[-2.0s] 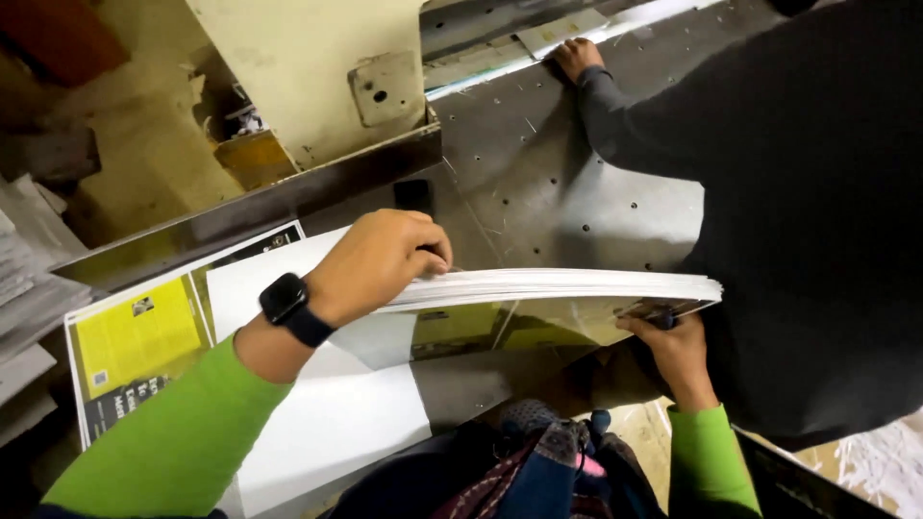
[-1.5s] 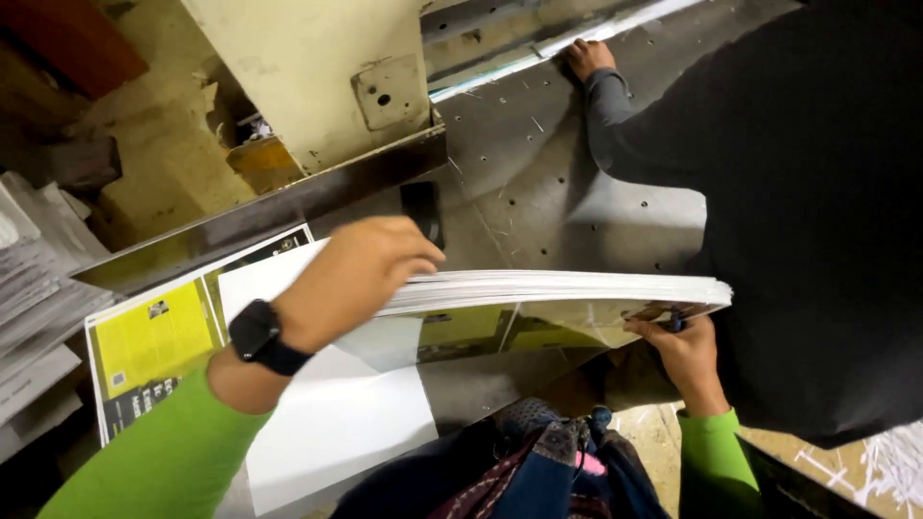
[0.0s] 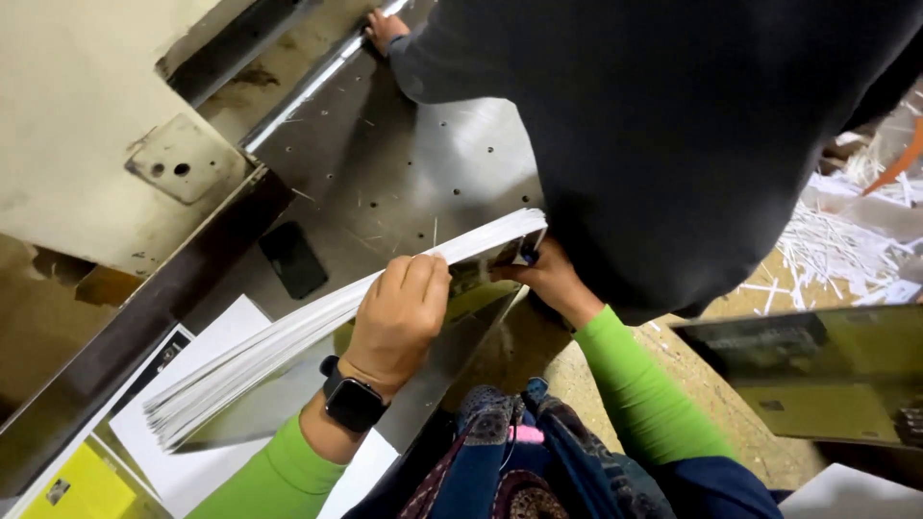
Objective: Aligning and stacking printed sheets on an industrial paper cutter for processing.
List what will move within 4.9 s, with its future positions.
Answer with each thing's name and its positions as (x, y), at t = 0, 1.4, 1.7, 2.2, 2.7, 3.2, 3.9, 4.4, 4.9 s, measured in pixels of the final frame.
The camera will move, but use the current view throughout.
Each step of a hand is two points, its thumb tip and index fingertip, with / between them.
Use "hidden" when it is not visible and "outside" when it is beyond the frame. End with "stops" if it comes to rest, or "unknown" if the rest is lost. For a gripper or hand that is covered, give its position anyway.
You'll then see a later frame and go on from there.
stack of yellow and black printed sheets: (339, 334) (363, 323) (336, 326) (327, 323) (346, 322) (376, 316) (375, 316) (382, 303) (397, 329)
left hand: (447, 270)/(438, 260) (480, 178)/(473, 191) (523, 233)/(519, 233) (533, 160)/(526, 171) (706, 339)/(706, 331) (722, 365)/(735, 377) (215, 437)/(105, 394) (226, 392)/(199, 379) (305, 416)/(262, 404)
right hand: (489, 270)/(497, 254) (487, 274)/(500, 250) (498, 272)/(510, 249) (484, 270)/(501, 244) (488, 267)/(498, 252) (493, 268)/(504, 249) (496, 278)/(510, 245) (499, 262)/(509, 238) (489, 278)/(501, 252)

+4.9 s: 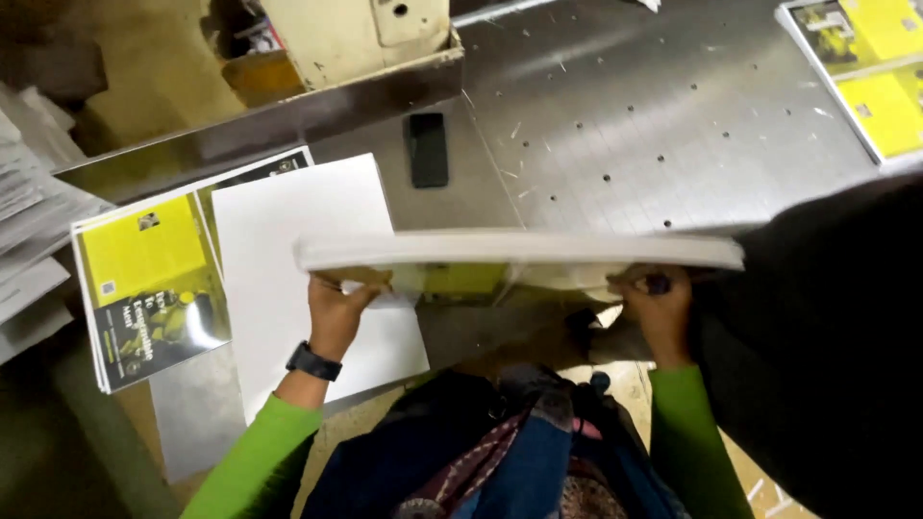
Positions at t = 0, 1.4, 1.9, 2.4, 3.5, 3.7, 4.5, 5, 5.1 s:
stack of yellow and black printed sheets: (512, 271) (436, 268) (441, 260) (448, 260) (454, 270) (457, 268) (455, 266) (465, 270) (463, 270)
blue pen: (656, 284) (526, 401) (475, 403) (499, 386) (495, 380) (496, 389) (487, 392) (517, 393) (522, 391)
left hand: (397, 295)/(367, 263) (364, 271)/(325, 264) (366, 268)/(325, 258) (353, 265)/(320, 257) (437, 374)/(459, 307) (431, 360)/(455, 304) (436, 349)/(450, 308) stops
right hand: (615, 276)/(639, 260) (505, 382)/(532, 357) (452, 386)/(472, 359) (483, 359)/(487, 353) (496, 351)/(493, 348) (494, 356)/(492, 351) (479, 363)/(482, 358) (494, 366)/(501, 365) (505, 368)/(504, 371)

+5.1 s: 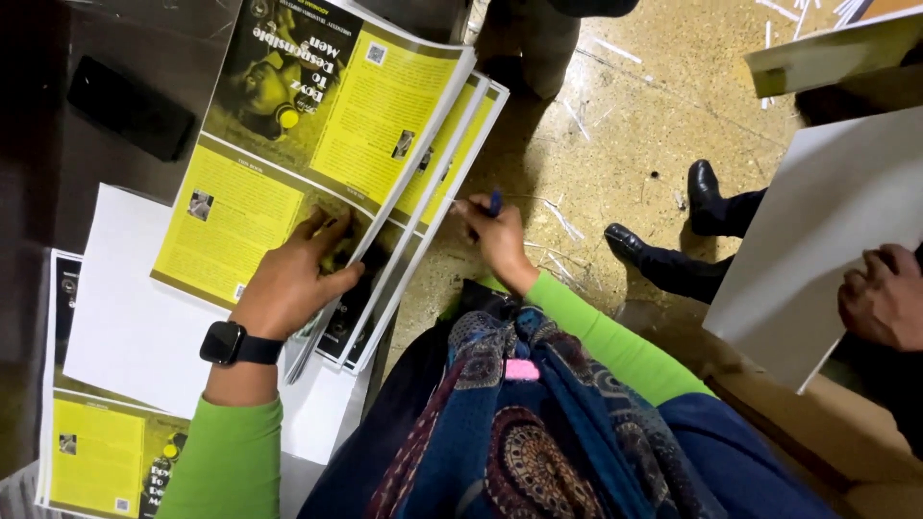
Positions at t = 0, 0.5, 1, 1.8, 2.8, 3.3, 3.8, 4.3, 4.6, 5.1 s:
stack of yellow and black printed sheets: (306, 180) (305, 183) (309, 183) (302, 184) (303, 183) (305, 185) (304, 189) (299, 183) (288, 186) (283, 191)
loose yellow and black printed sheet: (839, 55) (839, 55) (839, 55) (839, 55) (839, 55) (839, 55) (839, 55) (839, 55) (839, 55) (690, 183)
blue pen: (493, 205) (580, 181) (523, 218) (437, 283) (427, 301) (461, 260) (449, 245) (496, 275) (651, 280) outside
left hand: (368, 267)/(349, 222) (370, 273)/(349, 225) (370, 271)/(350, 223) (371, 271)/(348, 223) (394, 277)/(351, 206) (385, 280)/(354, 215) (384, 278)/(352, 221) (393, 278)/(351, 213) (398, 276)/(348, 214) (405, 272)/(350, 213)
right hand: (459, 204)/(462, 207) (551, 201)/(580, 158) (501, 214)/(497, 208) (412, 296)/(406, 257) (417, 321)/(389, 303) (440, 274)/(431, 229) (434, 268)/(435, 191) (469, 280)/(451, 254) (641, 231)/(605, 195) (825, 65)/(902, 2)

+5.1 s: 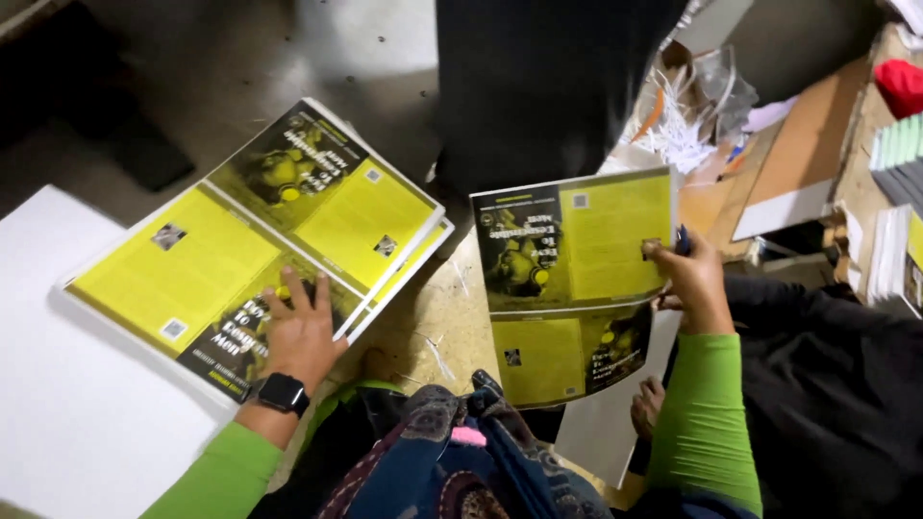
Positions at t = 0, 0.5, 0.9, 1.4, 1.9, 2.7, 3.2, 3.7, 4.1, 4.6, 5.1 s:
stack of yellow and black printed sheets: (267, 242) (262, 263) (169, 329) (311, 256) (291, 259) (300, 266) (310, 259) (260, 179) (292, 240) (297, 212) (278, 198)
loose yellow and black printed sheet: (574, 296) (573, 139) (330, 188) (294, 244) hidden hidden hidden hidden hidden hidden hidden
blue pen: (681, 241) (558, 233) (465, 227) (443, 248) (460, 195) (438, 182) (420, 174) (451, 139) (428, 152) (442, 127) (435, 125)
left hand: (346, 340)/(320, 275) (294, 336)/(268, 293) (164, 379)/(233, 347) (247, 381)/(218, 375) (214, 391)/(191, 391) (202, 357)/(185, 397) (208, 301)/(194, 336) (158, 334)/(97, 324) (184, 349)/(92, 345) (171, 347)/(22, 351) (73, 337)/(6, 342)
right hand: (631, 251)/(655, 235) (726, 182)/(718, 206) (438, 211)/(448, 209) (412, 239)/(423, 234) (440, 202)/(451, 198) (417, 211)/(424, 212) (388, 204)/(406, 178) (412, 169)/(416, 135) (398, 174)/(392, 122) (399, 164)/(402, 120) (399, 141)/(406, 108)

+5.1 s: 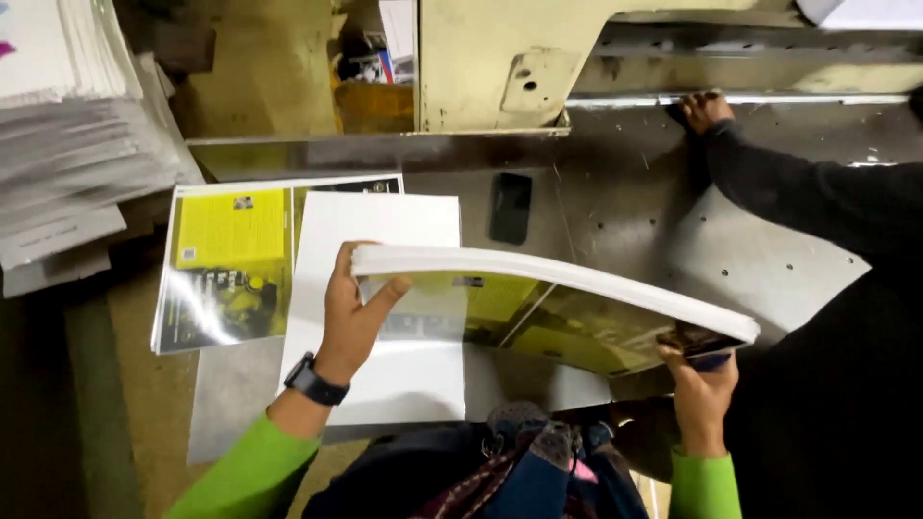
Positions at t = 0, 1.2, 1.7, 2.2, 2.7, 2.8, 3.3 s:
stack of yellow and black printed sheets: (545, 300) (544, 312) (525, 300) (469, 327) (358, 278) (348, 281) (350, 267)
blue pen: (707, 360) (689, 374) (670, 369) (604, 329) (508, 279) (515, 304) (480, 430)
left hand: (404, 278)/(385, 254) (404, 310)/(391, 289) (420, 317)/(400, 285) (395, 306)/(370, 301) (268, 282)/(224, 276) (263, 285)/(218, 280) (280, 266)/(264, 244)
right hand: (662, 343)/(693, 328) (640, 359)/(668, 349) (621, 357)/(647, 345) (565, 338)/(593, 332) (494, 283)/(508, 279) (505, 300)/(516, 295) (468, 424)/(476, 421)

